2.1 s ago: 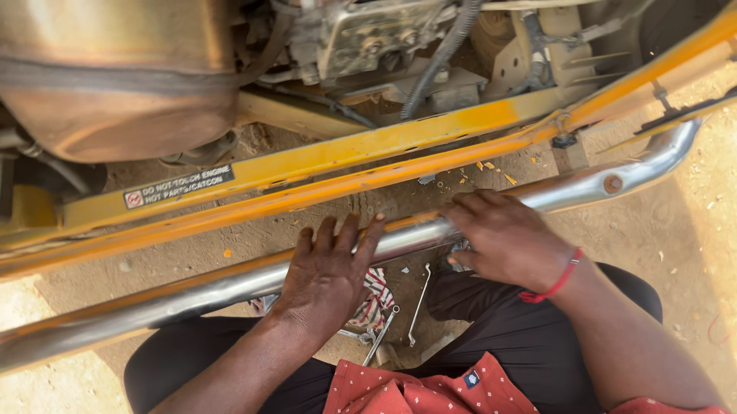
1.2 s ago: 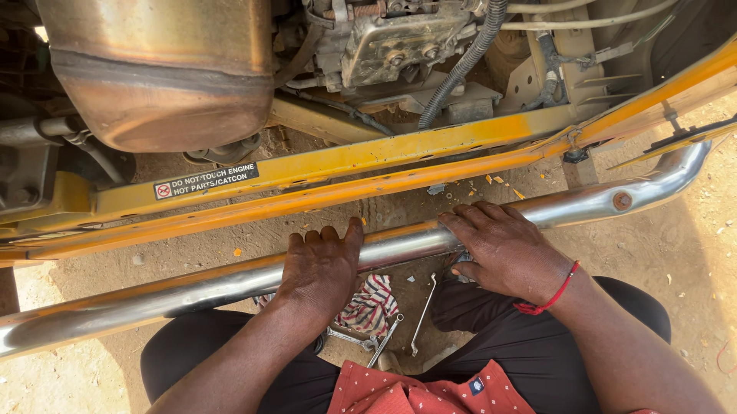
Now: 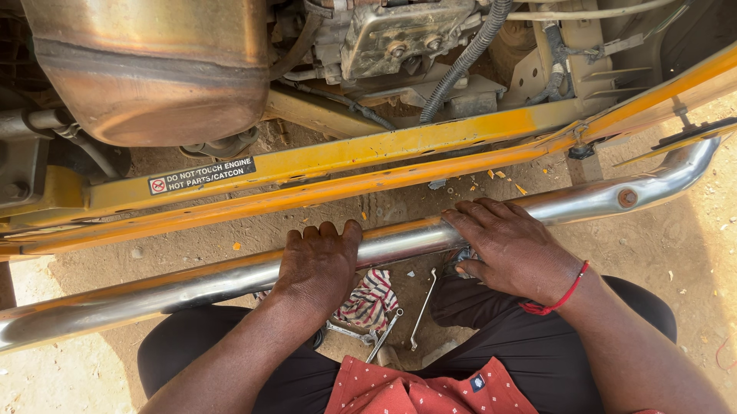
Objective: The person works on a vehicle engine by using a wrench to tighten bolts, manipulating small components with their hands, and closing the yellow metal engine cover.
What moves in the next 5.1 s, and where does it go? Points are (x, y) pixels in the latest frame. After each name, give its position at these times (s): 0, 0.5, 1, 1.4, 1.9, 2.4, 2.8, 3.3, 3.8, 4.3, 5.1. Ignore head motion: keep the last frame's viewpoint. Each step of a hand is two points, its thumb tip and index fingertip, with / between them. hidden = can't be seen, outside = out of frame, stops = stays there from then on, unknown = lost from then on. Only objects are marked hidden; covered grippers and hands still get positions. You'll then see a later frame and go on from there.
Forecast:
left hand: (357, 279)/(344, 234) (356, 278)/(349, 222) (358, 279)/(347, 225) (355, 282)/(346, 231) (354, 281)/(345, 228) (353, 281)/(346, 227) (353, 281)/(345, 230) (336, 271)/(342, 230) (343, 275)/(340, 227) (341, 274)/(337, 222) (331, 271)/(338, 222)
right hand: (464, 270)/(444, 211) (466, 255)/(464, 186) (446, 254)/(472, 173) (451, 275)/(432, 207) (451, 275)/(432, 208) (453, 275)/(434, 208) (456, 268)/(447, 194) (464, 275)/(447, 208) (464, 272)/(450, 205) (469, 274)/(454, 205) (451, 209)/(489, 113)

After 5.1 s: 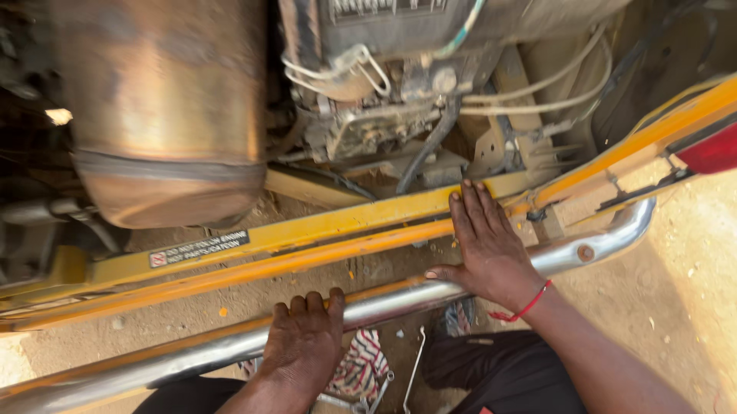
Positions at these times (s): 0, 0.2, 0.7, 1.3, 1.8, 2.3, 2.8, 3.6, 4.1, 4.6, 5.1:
yellow metal engine cover: outside outside outside outside outside outside outside outside (337, 261) (383, 168) (251, 169)
left hand: (324, 339)/(330, 290) (332, 351)/(328, 290) (336, 351)/(328, 286) (341, 341)/(332, 287) (334, 336)/(326, 274) outside outside outside outside (461, 361)/(505, 354) (437, 283)/(476, 268)
right hand: (432, 274)/(457, 190) (432, 267)/(453, 186) (435, 267)/(439, 214) (429, 300)/(425, 248) (443, 301)/(439, 233) (419, 254)/(446, 234) (416, 232)/(432, 211) (426, 207)/(445, 190) (387, 180)/(403, 162) (411, 181)/(414, 170) (543, 213)/(530, 205)

